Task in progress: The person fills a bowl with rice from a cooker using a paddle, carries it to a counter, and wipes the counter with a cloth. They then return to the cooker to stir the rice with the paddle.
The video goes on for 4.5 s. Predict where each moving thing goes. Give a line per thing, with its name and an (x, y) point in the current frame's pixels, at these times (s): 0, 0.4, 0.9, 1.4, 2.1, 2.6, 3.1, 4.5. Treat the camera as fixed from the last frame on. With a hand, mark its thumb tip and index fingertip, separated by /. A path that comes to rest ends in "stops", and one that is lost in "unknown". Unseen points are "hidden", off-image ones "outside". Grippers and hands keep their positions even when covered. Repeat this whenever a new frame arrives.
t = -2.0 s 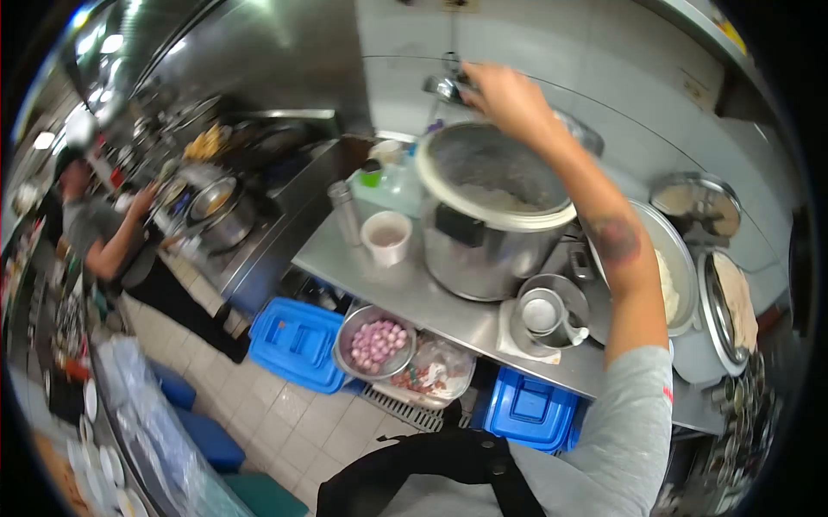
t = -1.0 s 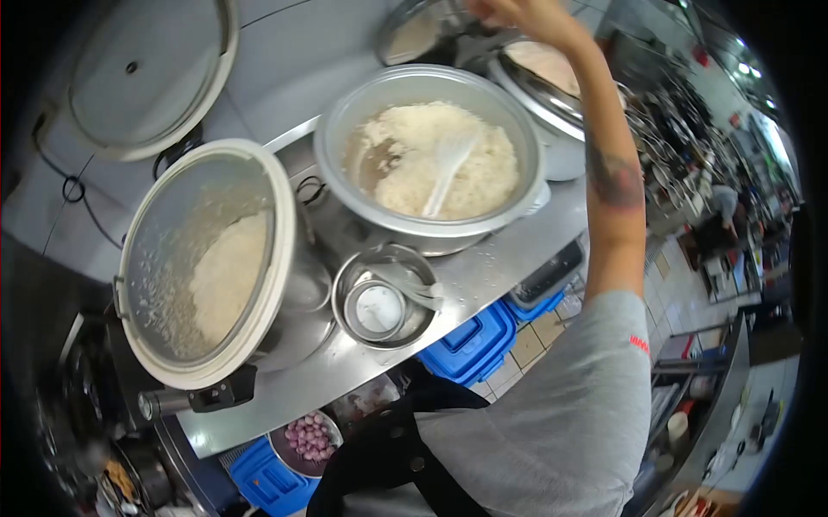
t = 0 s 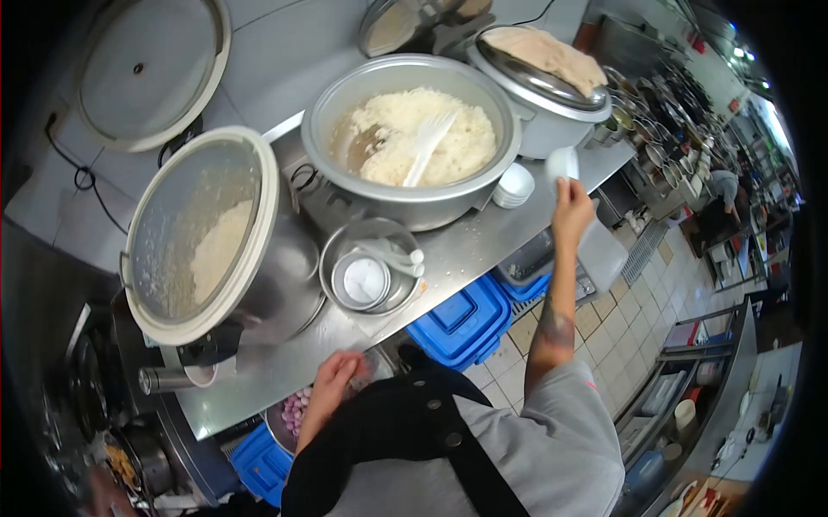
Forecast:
small white bowl: (561, 168) (356, 315) (299, 367) (176, 413) (117, 310) (114, 309) (109, 311) (116, 276)
white rice paddle: (392, 252) (392, 252) (384, 249) (404, 260) (379, 209) hidden hidden hidden
left hand: (354, 362)/(362, 360) (316, 331)/(352, 292) (270, 397)/(282, 326) (178, 450)/(147, 391) (122, 321)/(93, 314) (121, 310)/(97, 316) (114, 311)/(97, 321) (94, 296)/(113, 262)
right hand: (558, 182)/(560, 184) (393, 356)/(380, 344) (401, 261)/(401, 256) (426, 279)/(429, 274) (424, 247)/(418, 235) (217, 233)/(223, 233) (226, 254)/(229, 246) (239, 247)/(236, 246)

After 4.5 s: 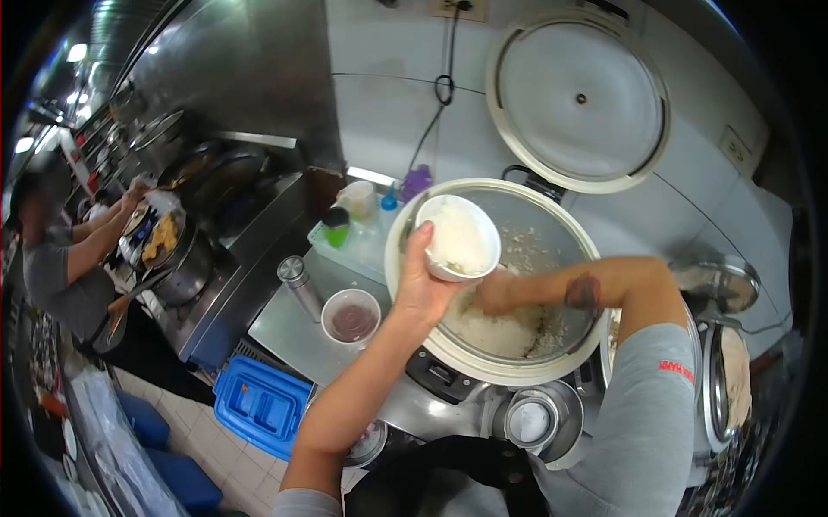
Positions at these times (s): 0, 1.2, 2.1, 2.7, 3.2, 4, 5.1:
small white bowl: (457, 238) (493, 247) (464, 240) (482, 246) stops
white rice paddle: hidden (515, 252) (483, 334) (512, 216) (521, 225) (501, 231) (510, 238)
left hand: (424, 221)/(450, 213) (498, 230)/(474, 218) (445, 252)/(439, 216) (446, 211)/(460, 211) (438, 208)/(470, 214) (448, 224)/(460, 205) (428, 227)/(449, 198)
right hand: (492, 308)/(488, 301) (548, 300)/(536, 254) (500, 342)/(492, 332) (548, 255)/(536, 224) (552, 281)/(538, 237) (539, 280)/(522, 236) (527, 290)/(525, 246)

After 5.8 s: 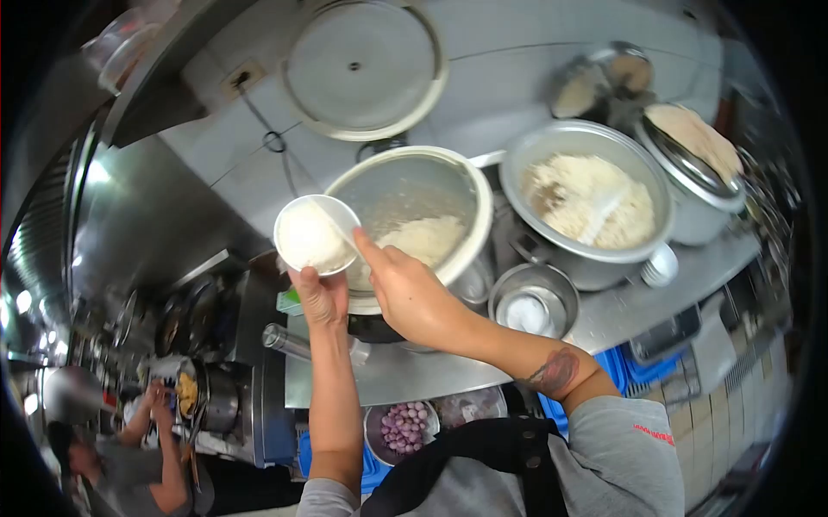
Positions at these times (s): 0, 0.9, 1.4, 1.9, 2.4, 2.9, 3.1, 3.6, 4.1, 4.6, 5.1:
small white bowl: (661, 264) (661, 264) (661, 264) (661, 264) (661, 264) (661, 264) (659, 256) (690, 277) (366, 287) (296, 248) (293, 255)
white rice paddle: (342, 227) hidden hidden hidden (682, 463) (691, 258) (683, 242) (735, 265) (374, 195) (375, 235) (375, 258)

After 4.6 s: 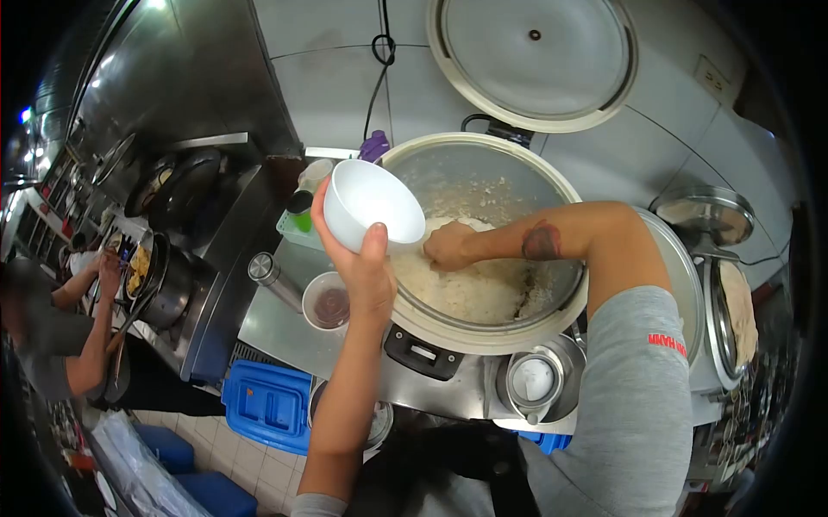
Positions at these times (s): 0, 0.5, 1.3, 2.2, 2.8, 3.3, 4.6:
small white bowl: (373, 208) (361, 213) (409, 205) (402, 209) (419, 211) (414, 207) (412, 205)
white rice paddle: (482, 250) (442, 257) hidden (485, 184) (470, 162) (455, 302) (464, 214)
left hand: (385, 229)/(330, 181) (395, 220)/(325, 186) (367, 210)/(381, 182) (399, 207)/(377, 181) (382, 196)/(407, 179) (365, 203)/(396, 176) (357, 193)/(405, 175)
right hand: (440, 267)/(443, 259) (465, 257)/(470, 259) (471, 238)/(469, 230) (513, 205)/(516, 197) (520, 187)/(495, 170) (461, 311)/(461, 301) (513, 257)/(475, 215)

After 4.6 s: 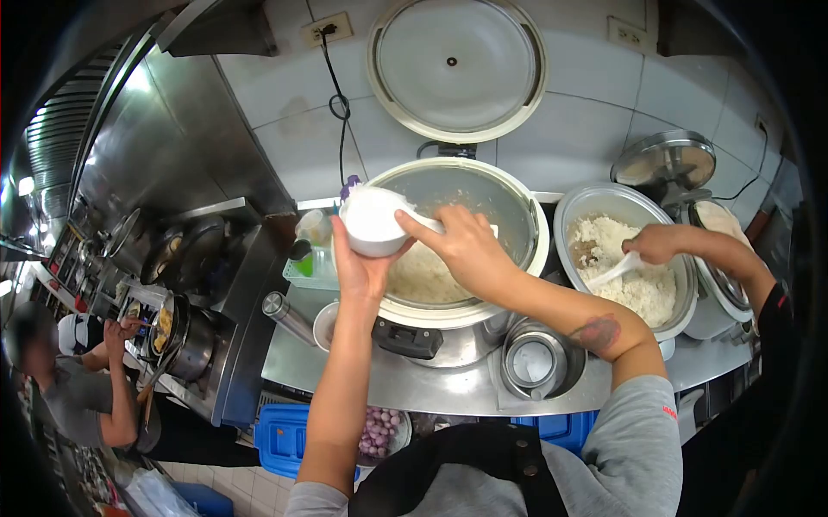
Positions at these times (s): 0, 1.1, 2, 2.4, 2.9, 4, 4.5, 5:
round rice cooker lid: (453, 62) (453, 62) (453, 62) (453, 62) (453, 62) (441, 73) (425, 156) hidden
small white bowl: (376, 224) (363, 230) (323, 348) (325, 384) (318, 468) outside outside outside
white rice paddle: (399, 213) (345, 209) (306, 358) (492, 293) (557, 377) hidden hidden hidden
left hand: (327, 217)/(364, 200) (300, 243)/(335, 209) (275, 374)/(300, 330) (274, 404)/(304, 365) (286, 485)/(310, 446) outside outside unknown
right hand: (448, 238)/(404, 211) (401, 214)/(380, 192) (356, 389)/(320, 366) (484, 354)/(493, 324) (656, 362)/(659, 339) (513, 21)/(516, 6) (514, 209)/(521, 162) outside

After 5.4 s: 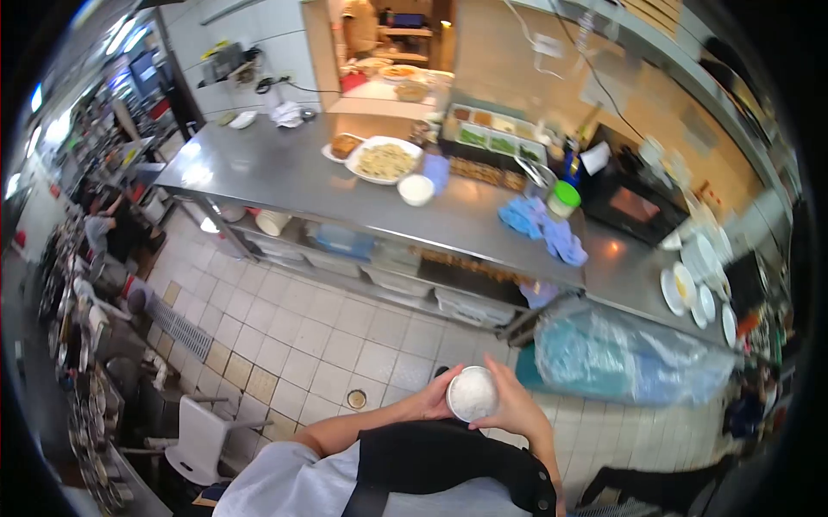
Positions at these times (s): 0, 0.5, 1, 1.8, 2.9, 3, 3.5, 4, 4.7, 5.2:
small white bowl: (415, 190) (415, 190) (415, 190) (415, 190) (415, 190) (415, 187) (382, 164) (350, 118) (345, 93) (345, 93)
small white bowl: (472, 394) (379, 214) (293, 182) (319, 104) (349, 85) stops
square dish of fried rolls: (343, 147) (343, 147) (343, 147) (375, 119) (386, 107) stops
large white plate of fried rice: (384, 160) (384, 160) (384, 160) (384, 160) (383, 159) (383, 159) (329, 145) (302, 144) (350, 132) (366, 123)
left hand: (460, 363)/(485, 373) (371, 239)/(396, 244) (281, 211)/(298, 211) (313, 123)/(327, 130) (356, 158)/(358, 163) (356, 157)/(357, 162) (304, 153)/(305, 155) (277, 152)/(281, 154) (324, 137)/(327, 140) (340, 124)/(345, 130)
right hand: (473, 429)/(488, 358) (403, 267)/(377, 217) (332, 172)/(333, 175) (372, 131)/(375, 130) (405, 188)/(438, 161) (397, 188)/(428, 159) (371, 175)/(388, 145) (349, 131)/(356, 108) (383, 112)/(392, 108) (370, 177)/(375, 175)

